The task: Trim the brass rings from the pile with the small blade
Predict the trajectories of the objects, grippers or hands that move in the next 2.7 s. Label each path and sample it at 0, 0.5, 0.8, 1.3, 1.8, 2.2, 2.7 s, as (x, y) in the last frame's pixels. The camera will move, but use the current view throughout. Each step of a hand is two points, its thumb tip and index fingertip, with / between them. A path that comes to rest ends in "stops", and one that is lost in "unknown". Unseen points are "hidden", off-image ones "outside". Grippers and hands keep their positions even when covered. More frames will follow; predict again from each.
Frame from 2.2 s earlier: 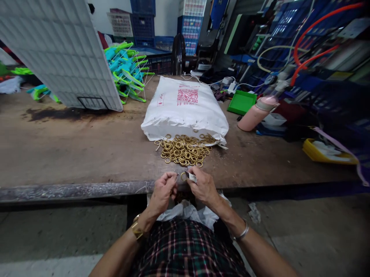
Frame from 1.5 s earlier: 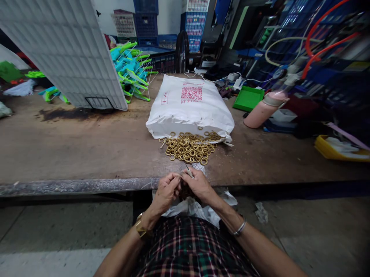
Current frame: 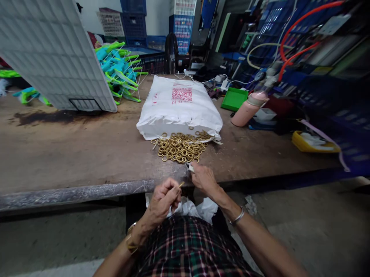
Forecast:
small blade with white handle: (190, 168) (199, 158) (196, 163) (185, 167) (181, 168) (177, 178) (179, 175)
brass ring: hidden hidden (188, 165) (175, 175) stops
left hand: (179, 184)/(177, 191) (173, 179)/(175, 178) (174, 175)/(173, 180) (175, 175)/(176, 178) (173, 175)/(173, 180) (172, 174)/(171, 180) (173, 181)/(172, 188)
right hand: (194, 172)/(190, 169) (199, 160)/(199, 158) (192, 163)/(191, 163) (176, 168)/(176, 173) (173, 170)/(175, 175) (180, 181)/(176, 182) (184, 178)/(180, 176)

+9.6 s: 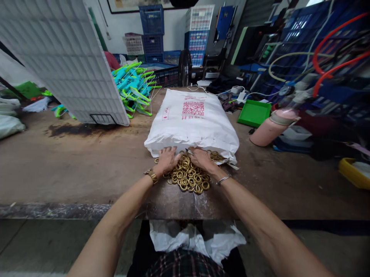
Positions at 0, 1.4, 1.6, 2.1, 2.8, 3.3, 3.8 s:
small blade with white handle: hidden (172, 231) (159, 231) (159, 228) (159, 228) (171, 232) (196, 200)
pile of brass rings: (188, 174) (194, 179) (195, 178) (195, 178) (195, 178) (193, 178) (185, 177)
left hand: (181, 155)/(177, 149) (181, 176)/(181, 168) (180, 177)/(181, 168) (180, 177)/(181, 168) (179, 177)/(180, 169) (177, 176)/(182, 170) (170, 200)/(171, 192)
right hand: (190, 154)/(190, 152) (170, 219)/(158, 207) (164, 223)/(148, 209) (163, 220)/(148, 209) (161, 221)/(148, 211) (176, 227)/(162, 211) (196, 200)/(190, 185)

